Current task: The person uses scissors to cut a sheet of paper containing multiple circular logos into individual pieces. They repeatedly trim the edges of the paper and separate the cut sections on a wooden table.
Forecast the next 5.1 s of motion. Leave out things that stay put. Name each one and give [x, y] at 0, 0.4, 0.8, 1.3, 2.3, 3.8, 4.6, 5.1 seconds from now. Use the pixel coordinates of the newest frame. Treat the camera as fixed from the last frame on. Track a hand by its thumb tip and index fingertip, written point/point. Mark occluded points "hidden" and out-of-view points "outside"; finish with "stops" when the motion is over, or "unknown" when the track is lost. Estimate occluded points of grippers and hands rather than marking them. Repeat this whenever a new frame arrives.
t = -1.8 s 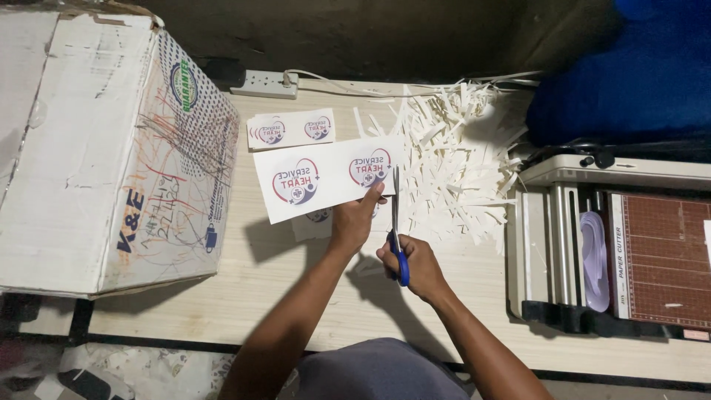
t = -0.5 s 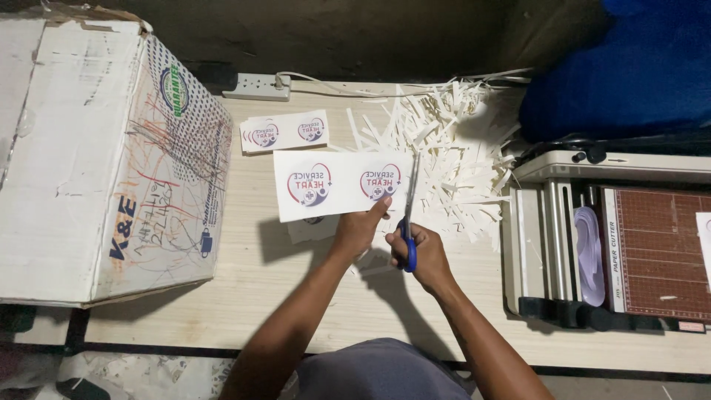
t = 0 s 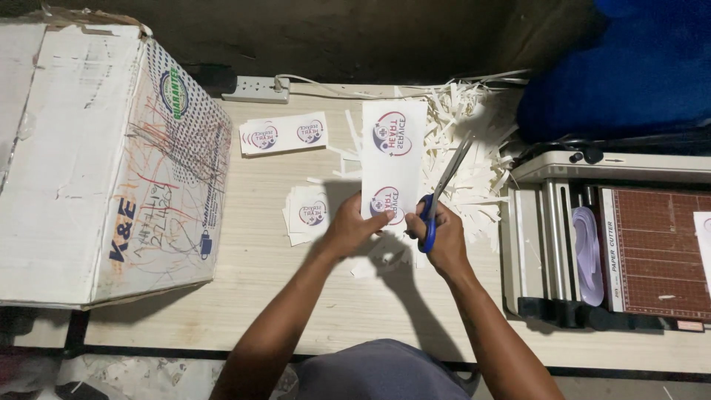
blue-handled scissors: [437, 194] [397, 233] [390, 230] [391, 228] [397, 217] [417, 194] [427, 188] [473, 178]
paper strip with two logos: [392, 164] [355, 134] [359, 132] [359, 132] [371, 150] [393, 170] [397, 189] [390, 201]
left hand: [392, 215]/[390, 204] [363, 182]/[357, 173] [367, 180]/[362, 173] [369, 179]/[364, 171] [378, 192]/[372, 184] [390, 217]/[389, 207] [394, 230]/[391, 219] [353, 220]/[352, 201]
right hand: [406, 215]/[411, 217] [380, 258]/[384, 256] [375, 256]/[380, 259] [375, 252]/[384, 259] [378, 238]/[386, 248] [393, 214]/[392, 217] [401, 210]/[400, 211] [441, 201]/[447, 199]

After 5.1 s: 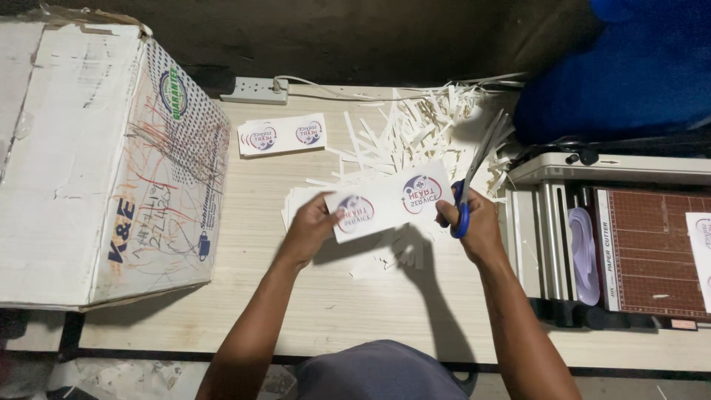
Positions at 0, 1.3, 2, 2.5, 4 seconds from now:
blue-handled scissors: [469, 180] [389, 231] [397, 225] [403, 222] [388, 235]
paper strip with two logos: [388, 202] [327, 189] [340, 194] [341, 192] [355, 152]
left hand: [351, 221]/[350, 202] [371, 190]/[371, 190] [379, 201]/[374, 197] [380, 205]/[377, 208] [368, 189]/[363, 179]
right hand: [438, 202]/[443, 201] [376, 260]/[378, 263] [378, 248]/[385, 255] [383, 244]/[387, 251] [372, 261]/[377, 266]

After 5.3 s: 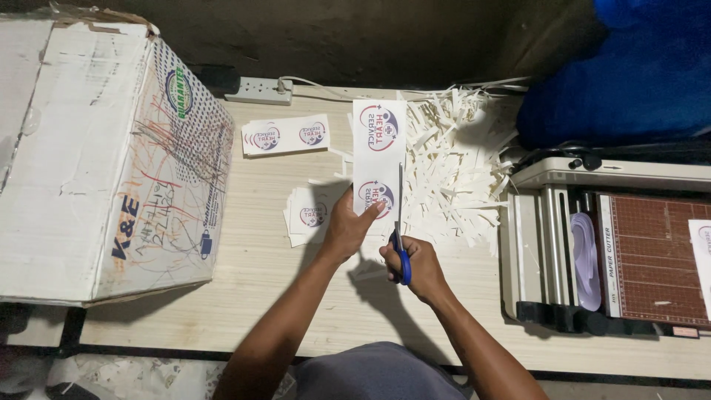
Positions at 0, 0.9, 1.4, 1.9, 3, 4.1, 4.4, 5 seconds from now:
blue-handled scissors: [400, 226] [407, 215] [413, 204] [415, 203] [447, 204] [422, 220] [420, 223] [419, 225]
paper strip with two logos: [378, 162] [384, 176] [389, 180] [391, 186] [376, 218] [285, 134] [285, 141] [285, 141]
left hand: [384, 204]/[379, 190] [388, 215]/[386, 201] [389, 222]/[388, 209] [392, 228]/[391, 217] [341, 225]/[339, 216] [255, 148]/[238, 140] [293, 206]/[288, 193] [311, 228]/[298, 209]
right hand: [381, 249]/[388, 256] [387, 238]/[390, 247] [390, 225]/[391, 233] [393, 223]/[393, 230] [422, 224]/[426, 229] [412, 238]/[429, 243] [417, 241]/[431, 243] [423, 247]/[431, 242]

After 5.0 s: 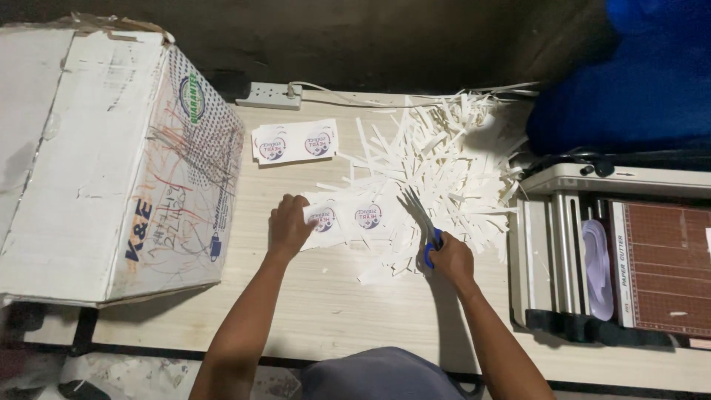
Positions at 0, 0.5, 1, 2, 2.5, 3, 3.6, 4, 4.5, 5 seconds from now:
blue-handled scissors: [427, 228] [428, 226] [447, 199] [408, 234] [405, 234] [406, 232] [417, 225] [445, 207] [438, 207] [419, 216]
paper strip with two logos: [345, 217] [341, 206] [376, 216] [334, 189] [337, 187] [341, 186] [356, 191] [374, 185] [380, 183] [375, 154]
left hand: [319, 228]/[307, 209] [314, 197]/[317, 185] [330, 201]/[332, 189] [376, 194]/[378, 191] [381, 192]/[380, 188] [382, 192]/[382, 187] [396, 206]/[392, 200] [385, 227]/[383, 225] [382, 226]/[381, 221] [377, 202]/[375, 192]
right hand: [431, 249]/[438, 245] [432, 249]/[440, 244] [420, 219]/[421, 220] [388, 259]/[391, 260] [388, 258]/[391, 263] [387, 256]/[393, 264] [395, 247]/[402, 256] [416, 234]/[421, 230] [409, 234]/[416, 234] [395, 240]/[399, 238]

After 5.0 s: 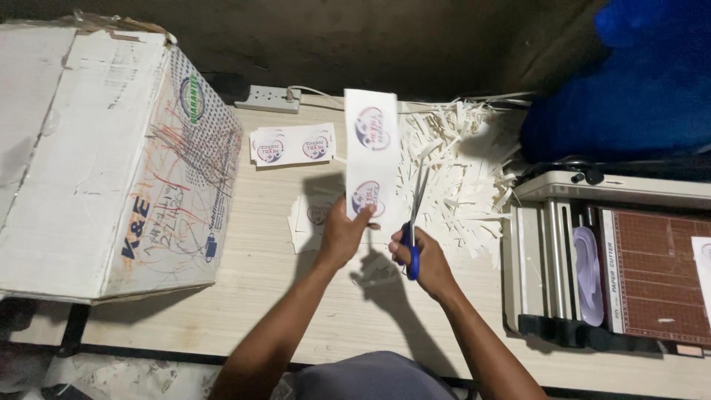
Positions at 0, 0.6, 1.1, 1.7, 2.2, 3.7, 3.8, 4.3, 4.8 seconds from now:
blue-handled scissors: [414, 220] [389, 240] [390, 237] [396, 228] [399, 226] [416, 211] [419, 206] [420, 205] [424, 202]
paper strip with two logos: [371, 159] [358, 155] [360, 151] [367, 163] [372, 167] [392, 185] [394, 189] [395, 193] [400, 202]
left hand: [373, 205]/[371, 196] [368, 192]/[365, 181] [370, 193]/[366, 183] [379, 204]/[376, 194] [380, 209]/[378, 197] [392, 231]/[394, 225] [393, 238]/[393, 225] [394, 240]/[395, 225] [396, 249]/[397, 236]
right hand: [390, 243]/[394, 241] [373, 265]/[377, 269] [374, 262]/[382, 270] [377, 253]/[385, 262] [378, 252]/[388, 261] [391, 231]/[393, 240] [396, 226]/[394, 231] [395, 228]/[395, 234] [400, 221]/[400, 230]

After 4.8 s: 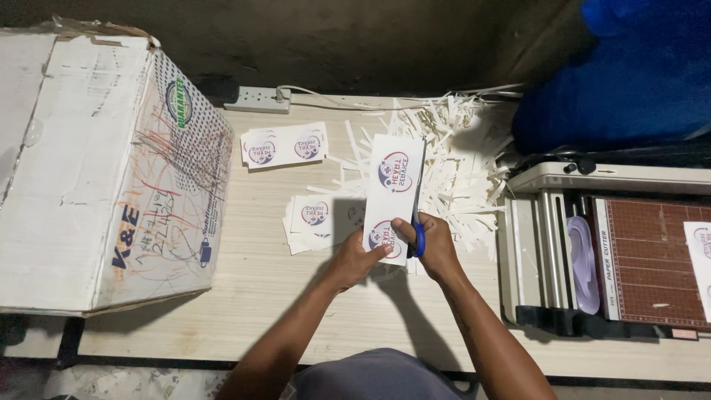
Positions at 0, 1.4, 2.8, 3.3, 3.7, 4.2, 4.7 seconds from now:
blue-handled scissors: [418, 200] [401, 232] [394, 231] [399, 228] [429, 210] [407, 230] [386, 244]
paper strip with two logos: [393, 200] [326, 194] [333, 197] [338, 197] [389, 196] [362, 165] [359, 153]
left hand: [391, 248]/[392, 235] [368, 200]/[367, 196] [379, 202]/[379, 201] [382, 209]/[380, 210] [378, 238]/[384, 230] [369, 202]/[365, 190] [367, 192]/[361, 181]
right hand: [394, 220]/[395, 228] [380, 259]/[383, 258] [374, 255]/[382, 263] [379, 251]/[387, 259] [401, 237]/[406, 238] [387, 252]/[391, 252] [372, 271]/[376, 274]

